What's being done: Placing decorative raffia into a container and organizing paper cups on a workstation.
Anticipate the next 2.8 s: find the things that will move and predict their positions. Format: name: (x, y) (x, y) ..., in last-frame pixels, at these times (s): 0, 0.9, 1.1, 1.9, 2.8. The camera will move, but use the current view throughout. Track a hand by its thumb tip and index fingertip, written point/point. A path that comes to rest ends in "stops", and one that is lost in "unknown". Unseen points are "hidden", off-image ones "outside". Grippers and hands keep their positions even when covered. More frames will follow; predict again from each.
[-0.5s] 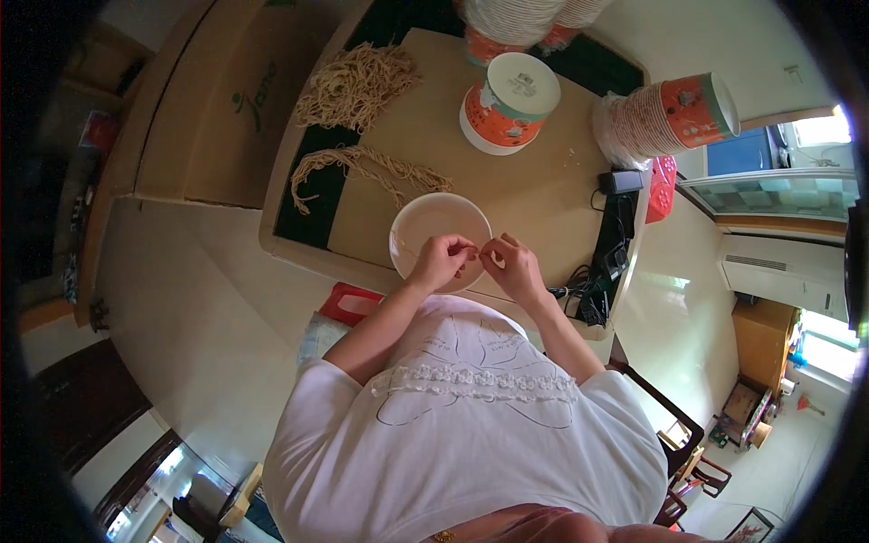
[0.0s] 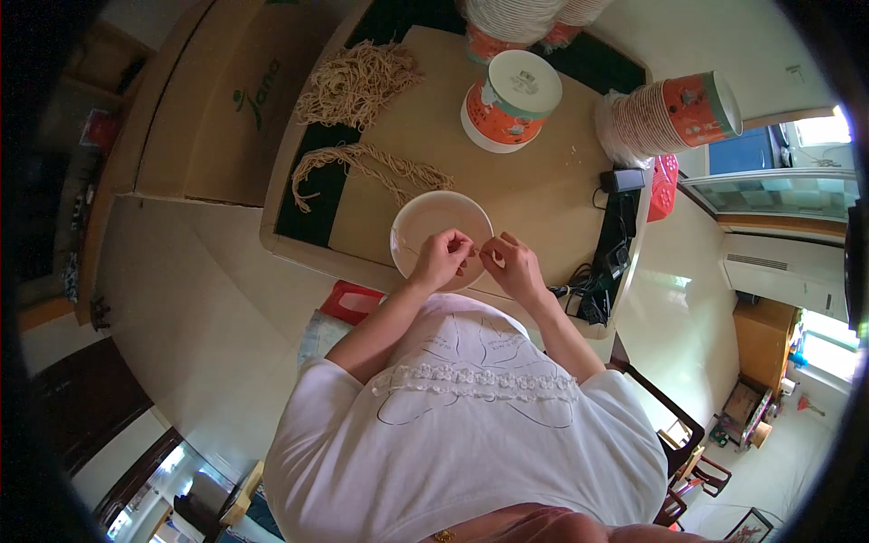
left hand: (469, 243)/(470, 247) (474, 255)/(482, 240) (480, 254)/(482, 246) (462, 242)/(460, 239) (452, 240)/(447, 239)

